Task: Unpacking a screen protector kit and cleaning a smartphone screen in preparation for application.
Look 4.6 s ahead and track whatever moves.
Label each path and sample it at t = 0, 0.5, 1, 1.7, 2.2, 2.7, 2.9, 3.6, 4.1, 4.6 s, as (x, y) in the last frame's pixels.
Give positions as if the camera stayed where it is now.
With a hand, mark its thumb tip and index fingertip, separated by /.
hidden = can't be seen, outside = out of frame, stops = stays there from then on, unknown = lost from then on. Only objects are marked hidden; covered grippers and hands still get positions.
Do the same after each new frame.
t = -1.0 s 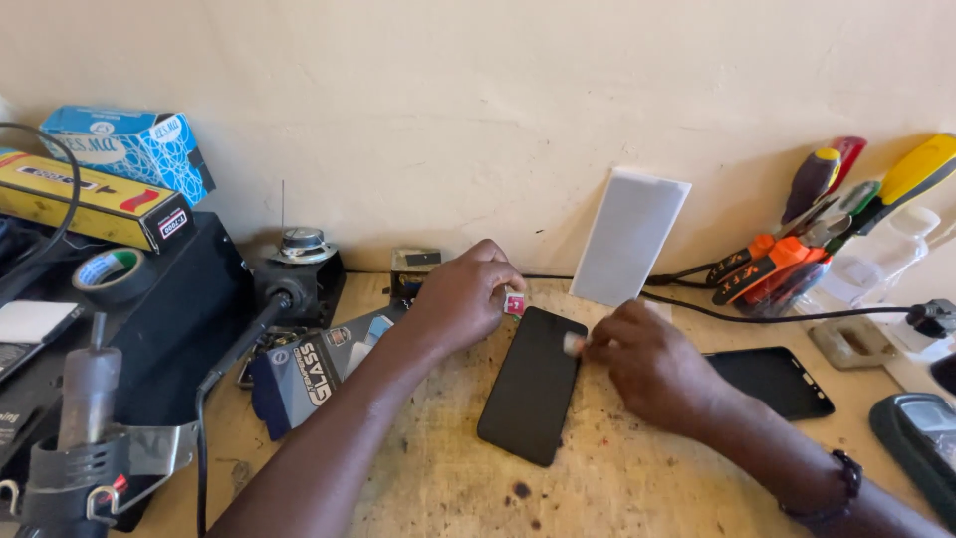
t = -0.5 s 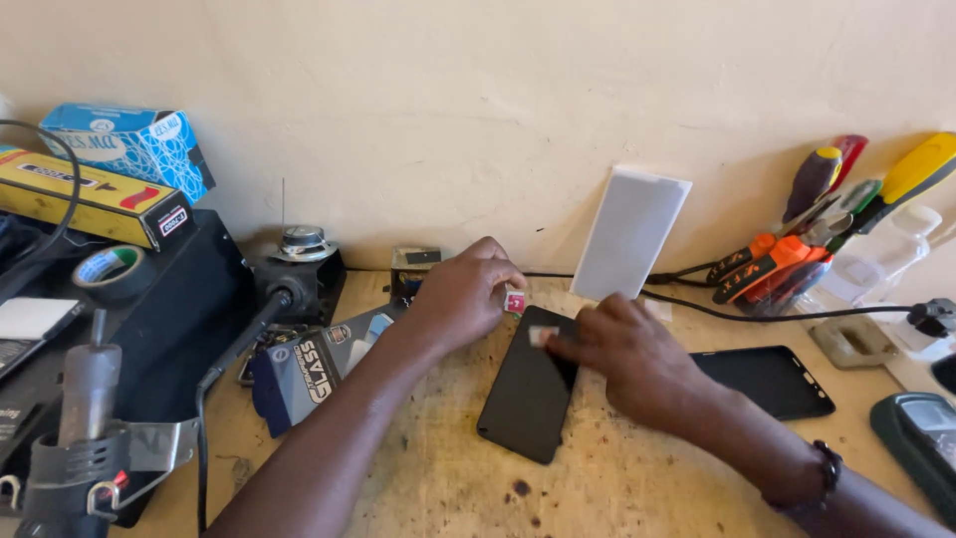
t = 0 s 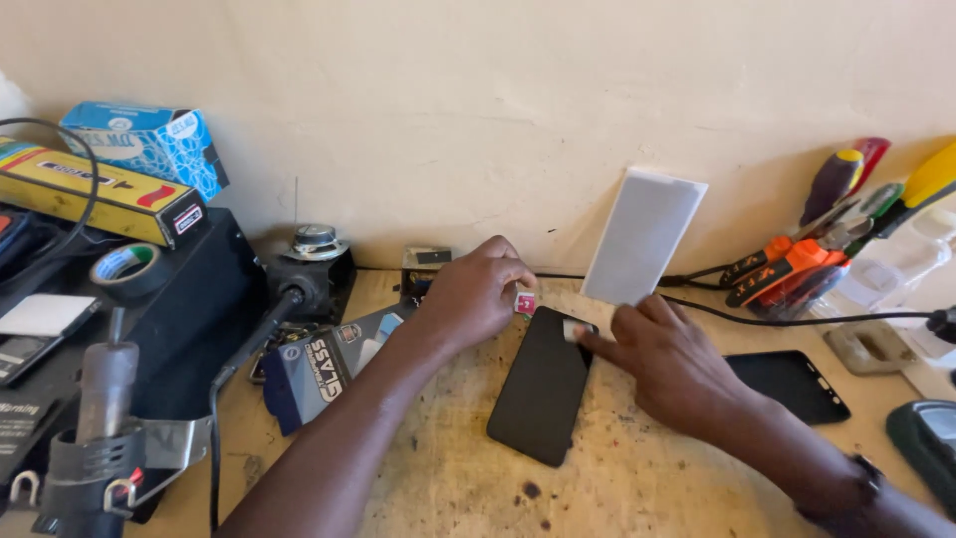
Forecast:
small white dust-removal sticker: (575, 330) (570, 320) (534, 340) (570, 376) (579, 447) stops
white screen protector sleeve: (644, 239) (644, 239) (644, 239) (644, 239) (644, 239) (645, 241) (652, 239) (562, 236) (560, 259) (540, 261)
left hand: (512, 284)/(531, 290) (513, 285)/(535, 290) (510, 289)/(534, 291) (511, 284)/(535, 291) (515, 285)/(535, 289) (523, 271)/(534, 264) (551, 281)/(542, 249) (552, 300)/(524, 208) (526, 309)/(540, 219) (504, 314)/(515, 228)
right hand: (642, 350)/(577, 336) (644, 352)/(575, 316) (617, 371)/(534, 337) (627, 377)/(566, 364) (618, 387)/(619, 396) (671, 227)/(696, 216) (669, 224)/(674, 231) (640, 222)/(632, 207) (607, 249)/(599, 242) (647, 223)/(641, 218)

